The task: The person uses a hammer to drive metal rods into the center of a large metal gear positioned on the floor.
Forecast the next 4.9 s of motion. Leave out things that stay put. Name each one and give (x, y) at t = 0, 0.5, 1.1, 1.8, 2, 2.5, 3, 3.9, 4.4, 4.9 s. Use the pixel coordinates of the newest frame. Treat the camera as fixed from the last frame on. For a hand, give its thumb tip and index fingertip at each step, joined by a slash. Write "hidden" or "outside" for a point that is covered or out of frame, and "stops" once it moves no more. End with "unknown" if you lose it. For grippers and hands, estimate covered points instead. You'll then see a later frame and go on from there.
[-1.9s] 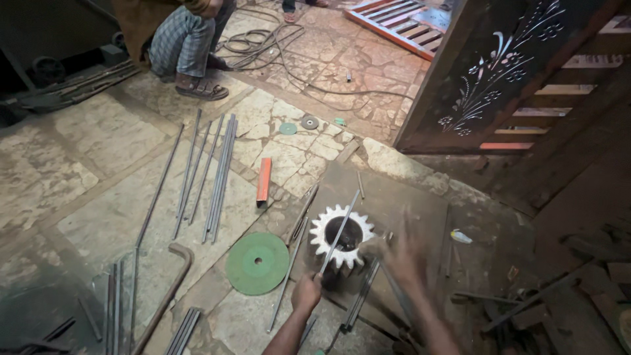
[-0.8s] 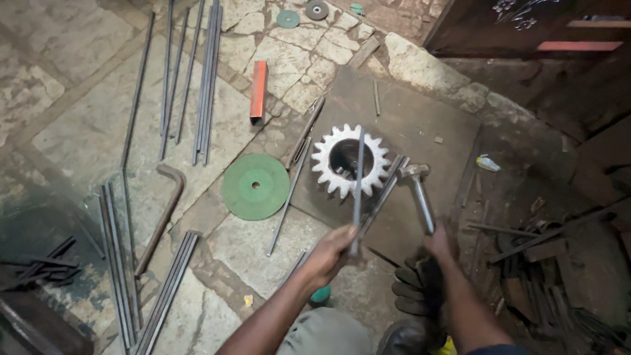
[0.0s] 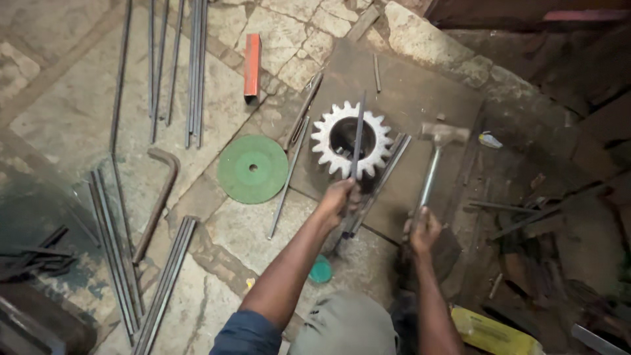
metal-handled hammer: (430, 177) (406, 161) (407, 166) (409, 190) (442, 184) outside (558, 95) (381, 179) (385, 199) (383, 221)
straight steel rod: (358, 146) (360, 163) (347, 166) (393, 95) (377, 101) (375, 115) (368, 125) (324, 163) (355, 174) (363, 165)
left hand: (354, 176)/(360, 186) (341, 186)/(340, 193) (326, 199)/(324, 208) (378, 133)/(374, 124) (377, 126)/(372, 115) (374, 130)/(373, 123) (364, 133)/(374, 118) (313, 192)/(307, 178) (350, 204)/(364, 208) (362, 167)/(384, 178)
right hand: (421, 206)/(413, 214) (412, 183)/(420, 170) (410, 187)/(417, 177) (405, 213)/(404, 212) (439, 204)/(433, 198) outside (540, 138)/(547, 98) (383, 193)/(389, 179) (383, 203)/(382, 196) (379, 205)/(378, 206)

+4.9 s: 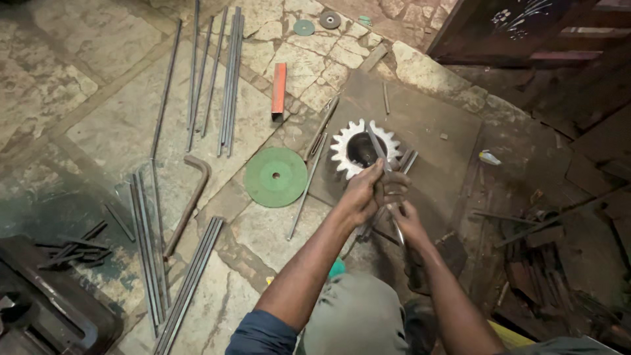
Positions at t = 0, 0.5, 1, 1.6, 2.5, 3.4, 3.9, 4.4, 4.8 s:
metal-handled hammer: (396, 222) (404, 172) (395, 157) (392, 196) (392, 204) (392, 155) (391, 187) stops
straight steel rod: (381, 158) (345, 164) (341, 162) (368, 164) (378, 143) (363, 122) (356, 139) (311, 167) (306, 173)
left hand: (379, 160)/(398, 169) (323, 197)/(322, 208) (323, 204)/(317, 209) (373, 196)/(376, 202) (375, 146)/(388, 153) (340, 163)/(338, 171) (333, 186)/(337, 191) (297, 208)/(302, 211) (287, 214)/(286, 209)
right hand: (392, 206)/(391, 208) (402, 189)/(402, 191) (394, 173)/(398, 165) (392, 204)/(391, 202) (390, 218)/(392, 228) (391, 178)/(387, 184) (397, 209)/(396, 220) stops

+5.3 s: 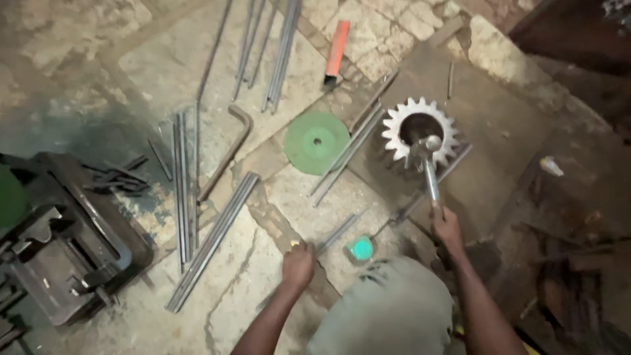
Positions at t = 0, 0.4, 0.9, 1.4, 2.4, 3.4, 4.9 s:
metal-handled hammer: (432, 180) (425, 186) (422, 186) (425, 188) (424, 193) (423, 200) (449, 124)
straight steel rod: (320, 248) (320, 253) (321, 226) (405, 150) (428, 141) (428, 137) (400, 136)
left hand: (311, 253)/(308, 247) (309, 263)/(305, 259) (318, 234)/(314, 228) (384, 185)/(381, 185) (422, 159)/(433, 170) (423, 141)/(436, 152) (372, 166)/(365, 173)
right hand: (433, 202)/(429, 213) (426, 206)/(425, 210) (426, 209)/(422, 218) (429, 207)/(423, 220) (425, 209)/(417, 219) (423, 209)/(418, 224) (450, 148)/(441, 160)

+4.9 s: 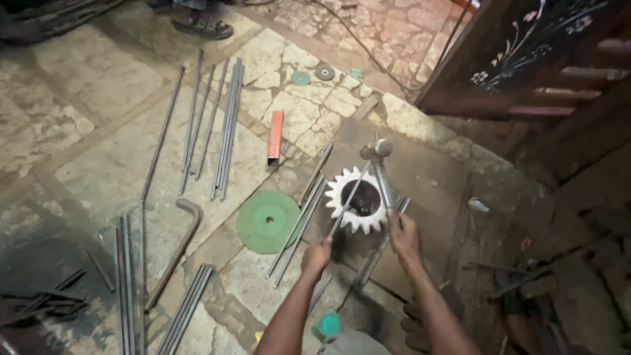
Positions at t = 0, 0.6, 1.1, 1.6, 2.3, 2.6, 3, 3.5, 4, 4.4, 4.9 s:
metal-handled hammer: (385, 187) (405, 227) (389, 236) (398, 225) (388, 201) (400, 227) (400, 238) (399, 234) (422, 215) (401, 227) (389, 226)
straight steel rod: (348, 202) (342, 218) (370, 159) (346, 202) (342, 211) (344, 192) (323, 212) (336, 212) (342, 217) stops
left hand: (329, 234)/(324, 241) (323, 259)/(320, 268) (347, 193)/(351, 204) (336, 234)/(333, 235) (333, 244)/(326, 244) (337, 232)/(327, 231) (330, 209)/(330, 208) (333, 201)/(339, 217) (358, 216)/(345, 229) (360, 218)/(353, 228) (344, 238)/(339, 235)
right hand: (389, 209)/(386, 220) (405, 240)/(405, 254) (392, 246)/(396, 255) (404, 247)/(403, 261) (392, 219)/(393, 229) (398, 241)/(401, 255) (396, 252)/(400, 266) (397, 251)/(400, 265) (426, 236)/(422, 239) (410, 238)/(413, 221) (394, 235)/(398, 237)

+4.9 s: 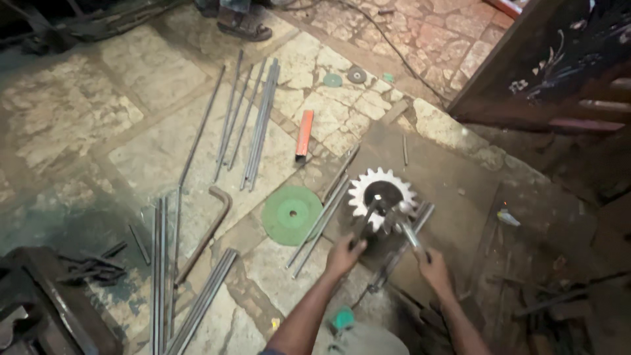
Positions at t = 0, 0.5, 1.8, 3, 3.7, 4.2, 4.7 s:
metal-handled hammer: (411, 237) (405, 241) (409, 249) (404, 246) (421, 221) (408, 223) (406, 248)
straight steel rod: (363, 225) (364, 211) (392, 219) (377, 208) (375, 195) (364, 200) (323, 225)
left hand: (364, 244)/(359, 241) (350, 249)/(348, 242) (391, 243)/(403, 241) (367, 239)/(373, 248) (349, 231)/(347, 231) (337, 236)/(333, 236) (302, 259)/(295, 249)
right hand: (415, 246)/(420, 249) (408, 253)/(413, 255) (408, 255)/(412, 251) (405, 259)/(409, 259) (420, 233)/(416, 240) (408, 239)/(409, 236) (407, 255)/(408, 260)

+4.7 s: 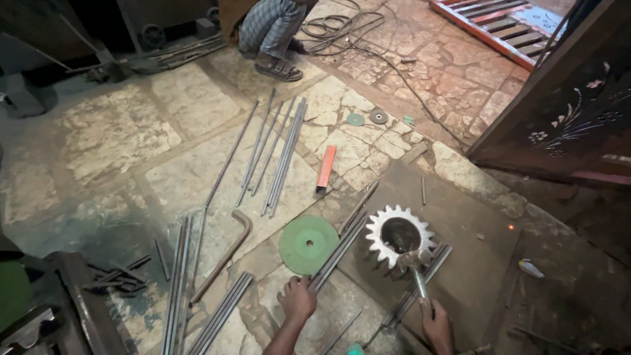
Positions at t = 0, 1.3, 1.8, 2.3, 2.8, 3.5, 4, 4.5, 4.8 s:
metal-handled hammer: (422, 288) (419, 289) (421, 290) (421, 295) (426, 307) (426, 298) (440, 261) (435, 256) (428, 291)
straight steel rod: (341, 334) (390, 233) (385, 243) (402, 257) (417, 246) (398, 234) (394, 231) (388, 243) (426, 202)
left hand: (314, 289)/(308, 277) (374, 264)/(374, 266) (366, 283)/(360, 281) (392, 283)/(399, 296) (415, 248)/(432, 261) (382, 267)/(384, 281) (375, 261)/(373, 265) (366, 275)/(365, 285) (395, 249)/(390, 243)
right hand: (422, 295)/(424, 301) (417, 295)/(428, 293) (421, 299)/(424, 301) (422, 311)/(426, 306) (423, 309)/(427, 307) (425, 308)/(429, 309) (442, 277)/(436, 277) (435, 279)/(440, 273) (430, 310)/(438, 304)

